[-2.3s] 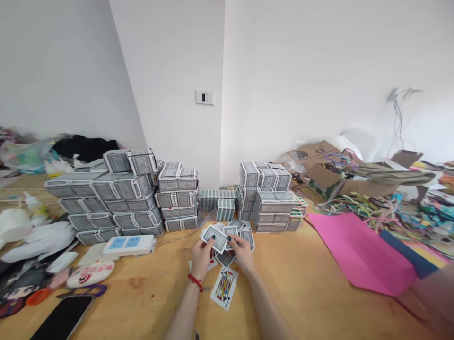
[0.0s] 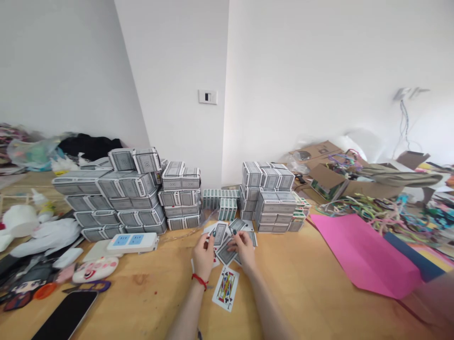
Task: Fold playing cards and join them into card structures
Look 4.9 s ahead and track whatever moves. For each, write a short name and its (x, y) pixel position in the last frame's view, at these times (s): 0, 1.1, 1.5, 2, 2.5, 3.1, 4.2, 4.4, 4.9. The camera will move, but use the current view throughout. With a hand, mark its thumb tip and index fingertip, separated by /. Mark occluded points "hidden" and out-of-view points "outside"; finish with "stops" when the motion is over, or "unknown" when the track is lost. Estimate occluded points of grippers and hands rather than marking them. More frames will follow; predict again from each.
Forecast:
crossed pair of red-heart playing cards: (221, 234) (225, 237) (224, 242) (219, 243) (226, 242) stops
left hand: (216, 238)/(216, 240) (216, 240)/(217, 233) (219, 241)/(218, 230) (211, 238)/(210, 236) (220, 241)/(218, 236) (219, 241)/(217, 241) stops
right hand: (235, 234)/(235, 237) (228, 241)/(227, 239) (230, 240)/(230, 242) (226, 241)/(226, 242) (232, 238)/(233, 239) (233, 237)/(231, 238) (232, 239)/(230, 244) (232, 239)/(230, 241) (234, 239)/(233, 233)

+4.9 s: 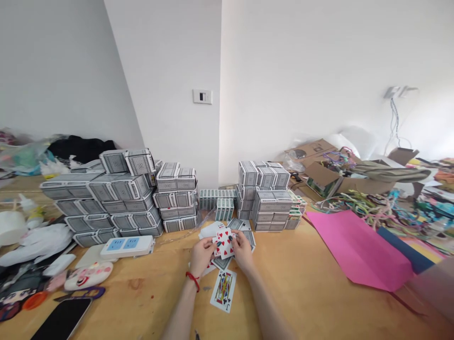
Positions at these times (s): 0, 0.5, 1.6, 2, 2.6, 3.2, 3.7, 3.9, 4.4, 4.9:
left hand: (219, 244)/(218, 240) (220, 245)/(219, 244) (215, 244)/(217, 240) (214, 243)/(216, 241) (221, 249)/(223, 245) (222, 246)/(215, 252) (217, 244)/(220, 243) (219, 246)/(222, 245) (217, 245)/(218, 249) (215, 242)/(215, 247)
right hand: (232, 239)/(230, 233) (232, 239)/(231, 233) (227, 242)/(226, 244) (228, 243)/(226, 245) (227, 245)/(228, 248) (227, 246)/(229, 250) (227, 245)/(226, 247) (227, 247)/(229, 252) stops

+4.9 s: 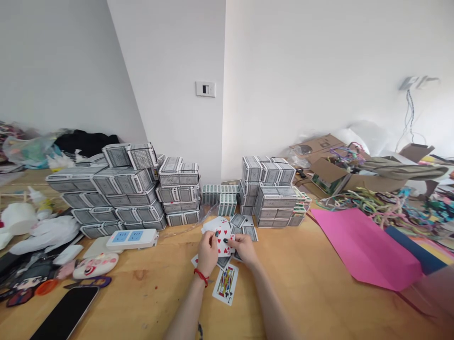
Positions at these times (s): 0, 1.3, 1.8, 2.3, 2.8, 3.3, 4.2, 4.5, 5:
crossed pair of red-heart playing cards: (223, 242) (229, 233) (228, 233) (227, 235) (226, 236) (222, 236) (221, 234) stops
right hand: (227, 241)/(232, 247) (233, 233)/(231, 233) (234, 233)/(231, 233) (232, 236)/(229, 234) (231, 237)/(229, 236) (230, 234)/(226, 235) (227, 235)/(225, 233) stops

